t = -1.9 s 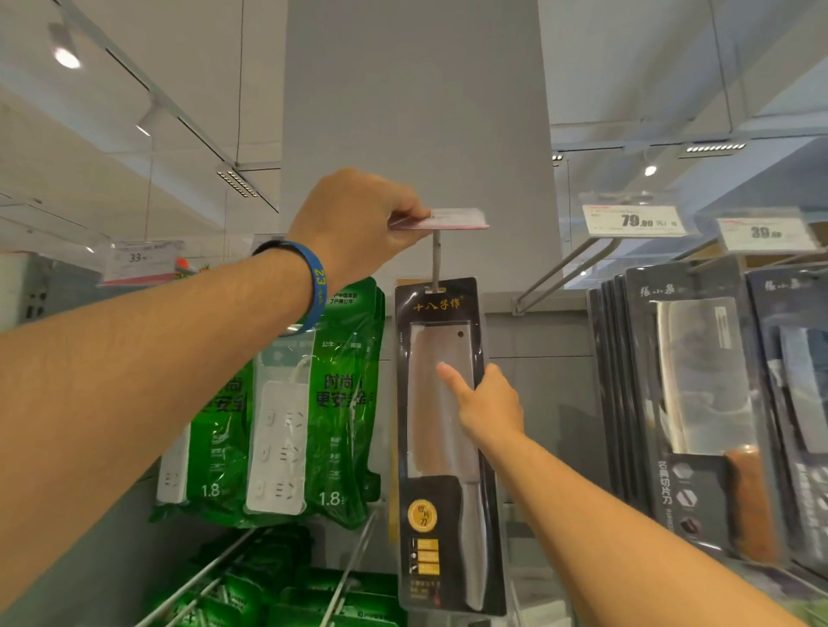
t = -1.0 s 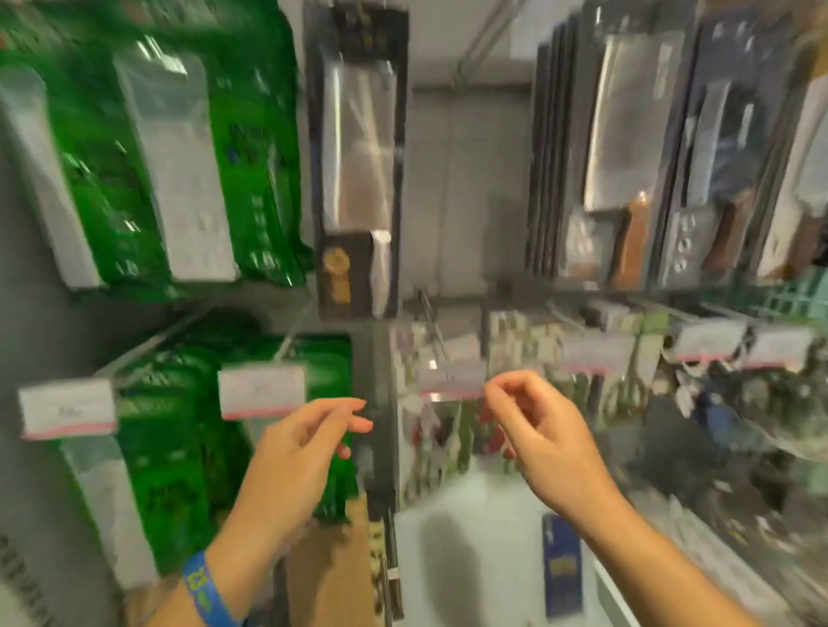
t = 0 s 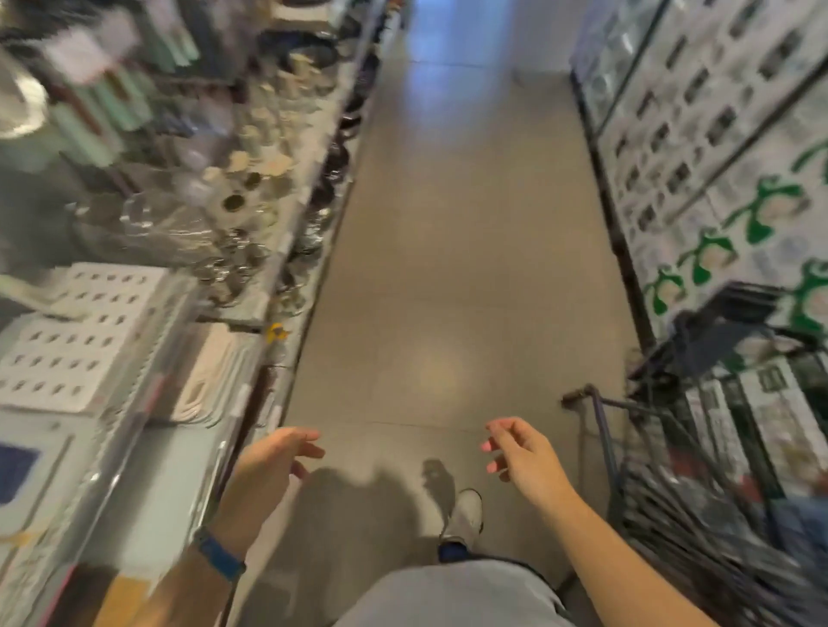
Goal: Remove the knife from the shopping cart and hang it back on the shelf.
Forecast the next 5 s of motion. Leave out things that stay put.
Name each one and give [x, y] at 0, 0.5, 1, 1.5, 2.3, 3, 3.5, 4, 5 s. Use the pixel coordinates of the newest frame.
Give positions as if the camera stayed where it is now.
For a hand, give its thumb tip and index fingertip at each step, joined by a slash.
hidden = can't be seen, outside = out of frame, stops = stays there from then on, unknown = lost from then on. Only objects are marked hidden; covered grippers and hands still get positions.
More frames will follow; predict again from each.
cleaver in black blister pack: hidden [734, 507] [734, 507] [734, 507] [746, 518] [793, 504] outside outside outside
left hand: [297, 440]/[316, 441] [504, 330]/[516, 342] [606, 305]/[608, 318] [737, 351]/[730, 363] [806, 395]/[804, 406] [806, 397]/[800, 409] outside outside outside
right hand: [495, 429]/[487, 439] [655, 384]/[643, 386] [689, 405]/[675, 400] [793, 466]/[778, 454] [770, 550]/[796, 577] [810, 544]/[825, 555] outside outside outside

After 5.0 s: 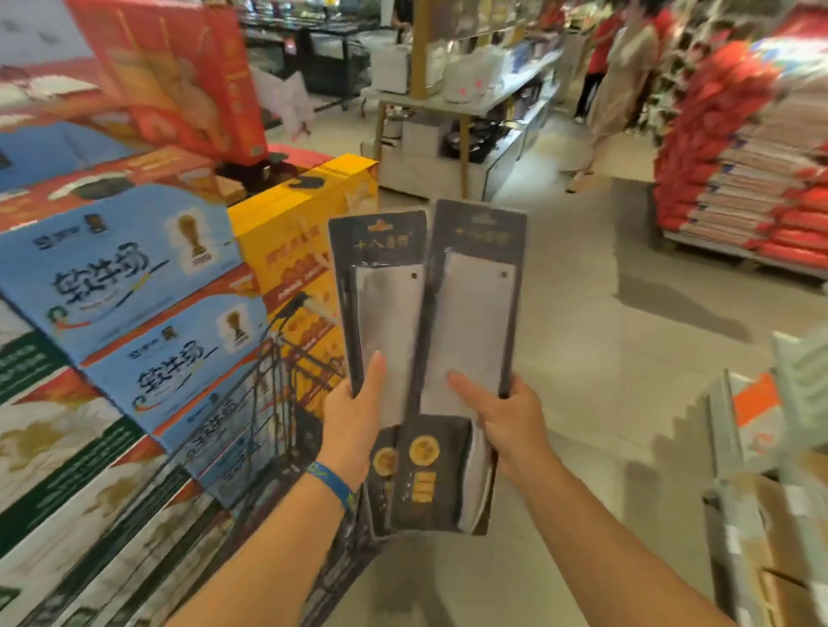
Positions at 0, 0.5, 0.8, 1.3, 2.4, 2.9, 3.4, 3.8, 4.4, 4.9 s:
cleaver in black blister pack: [382, 372] [565, 340] [631, 316] [767, 255] hidden hidden hidden hidden hidden hidden
cleaver in black blister pack: [459, 368] [768, 331] [787, 345] outside hidden hidden hidden hidden hidden hidden
left hand: [380, 349]/[390, 368] [581, 307]/[540, 337] [646, 293]/[606, 321] [797, 230]/[752, 268] unknown
right hand: [451, 381]/[469, 368] [783, 333]/[742, 341] [806, 328]/[800, 327] outside unknown

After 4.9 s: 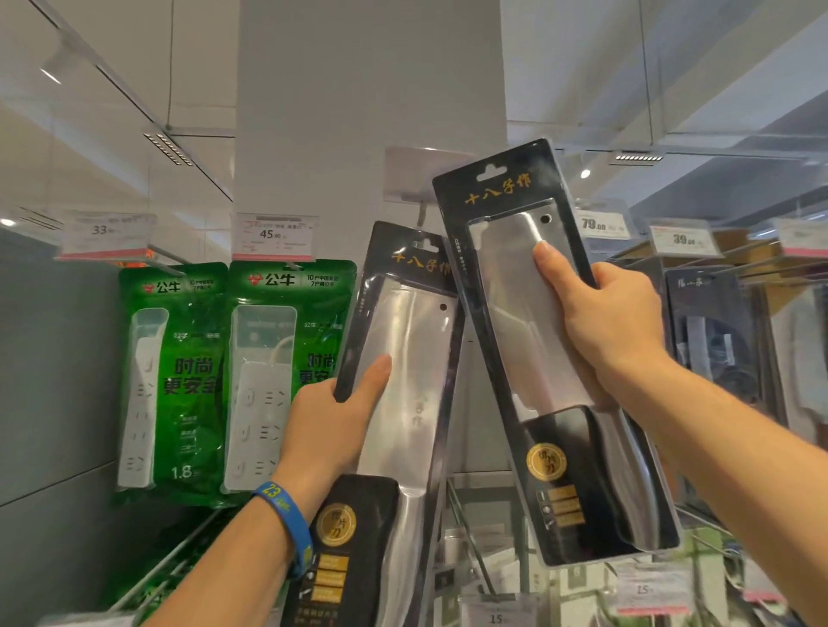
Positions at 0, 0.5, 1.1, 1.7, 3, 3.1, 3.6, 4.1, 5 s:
cleaver in black blister pack: [388, 433] [385, 430] [367, 435] [383, 434] [367, 427] [362, 446] [403, 416] [366, 420] [366, 420]
cleaver in black blister pack: [554, 356] [529, 370] [534, 379] [550, 392] [532, 397] [526, 401] [510, 414] [491, 425] [450, 441]
hinged plastic price tag holder: [427, 175] [425, 173] [430, 172] [432, 181] [431, 187] [430, 189] [429, 207] stops
left hand: [377, 359]/[371, 409] [382, 358]/[377, 403] [354, 357]/[357, 393] [367, 362]/[370, 398] [373, 343]/[363, 389] [373, 345]/[369, 386] [400, 360]/[378, 402] [405, 222]/[397, 163] [413, 199]/[401, 202]
right hand: [545, 241]/[558, 301] [519, 251]/[531, 313] [523, 259]/[538, 315] [537, 268]/[553, 328] [529, 281]/[547, 341] [526, 284]/[549, 344] [506, 295]/[516, 352] [499, 313]/[516, 376] [459, 337]/[496, 392]

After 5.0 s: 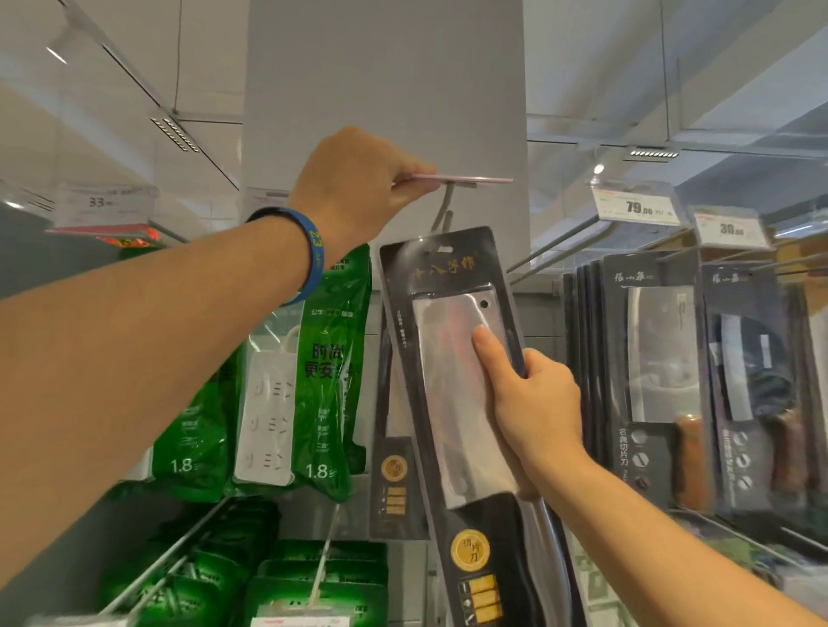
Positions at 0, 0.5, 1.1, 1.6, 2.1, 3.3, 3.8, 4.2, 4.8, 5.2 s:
cleaver in black blister pack: [476, 442] [455, 435] [491, 437] [479, 436] [457, 426] [446, 415] [405, 383] [405, 383] hidden hidden
left hand: [441, 173]/[425, 178] [443, 174]/[432, 165] [444, 174]/[430, 172] [445, 175]/[433, 172] [435, 182]/[435, 162] [433, 283]/[415, 204] [403, 526]/[410, 503] outside unknown
right hand: [487, 329]/[525, 390] [450, 317]/[476, 381] [505, 307]/[514, 377] [488, 311]/[513, 376] [470, 314]/[479, 372] [481, 349]/[480, 404] [499, 535]/[483, 558] outside unknown

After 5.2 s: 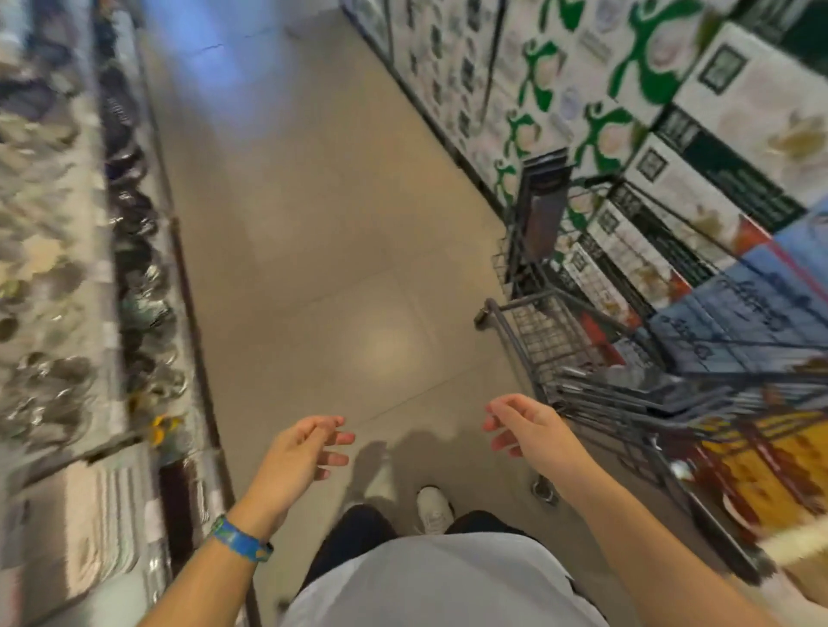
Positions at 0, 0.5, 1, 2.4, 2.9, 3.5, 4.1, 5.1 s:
cleaver in black blister pack: hidden hidden hidden hidden [698, 302] [804, 136] hidden outside
cleaver in black blister pack: hidden [633, 375] [633, 375] [621, 377] [685, 325] [797, 187] [803, 104] outside
left hand: [331, 421]/[349, 423] [392, 300]/[404, 310] [486, 257]/[493, 270] [598, 251]/[607, 264] [626, 240]/[635, 246] [771, 170]/[784, 165] outside outside
right hand: [497, 404]/[486, 415] [521, 344]/[507, 352] [591, 338]/[575, 339] [662, 397]/[677, 406] [723, 326]/[730, 336] outside outside outside

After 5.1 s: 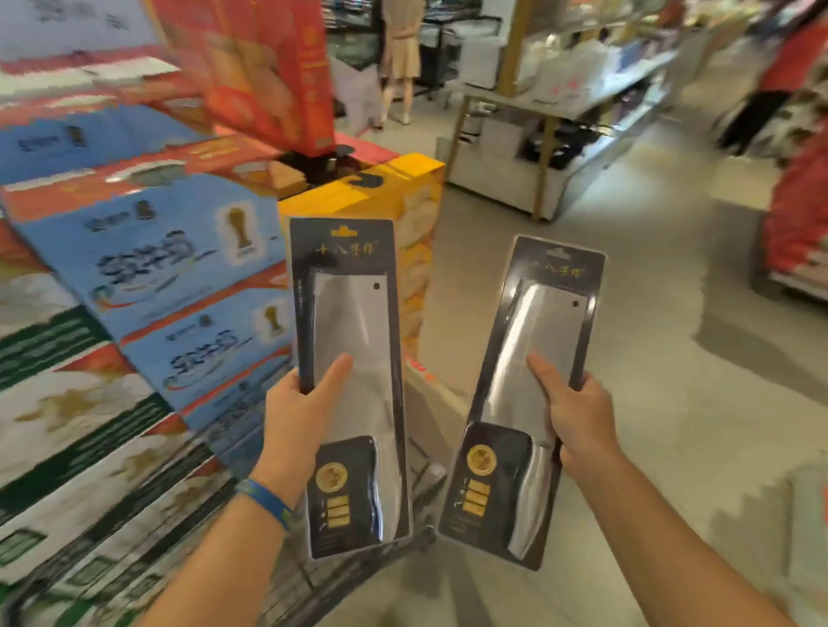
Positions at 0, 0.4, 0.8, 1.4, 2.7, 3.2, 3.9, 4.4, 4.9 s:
cleaver in black blister pack: [352, 388] [639, 382] [777, 409] outside hidden hidden hidden hidden hidden
cleaver in black blister pack: [521, 401] [822, 472] outside outside hidden hidden hidden hidden hidden
left hand: [348, 357]/[342, 366] [660, 347]/[606, 371] [816, 379]/[746, 401] outside unknown
right hand: [534, 355]/[547, 366] outside outside outside unknown

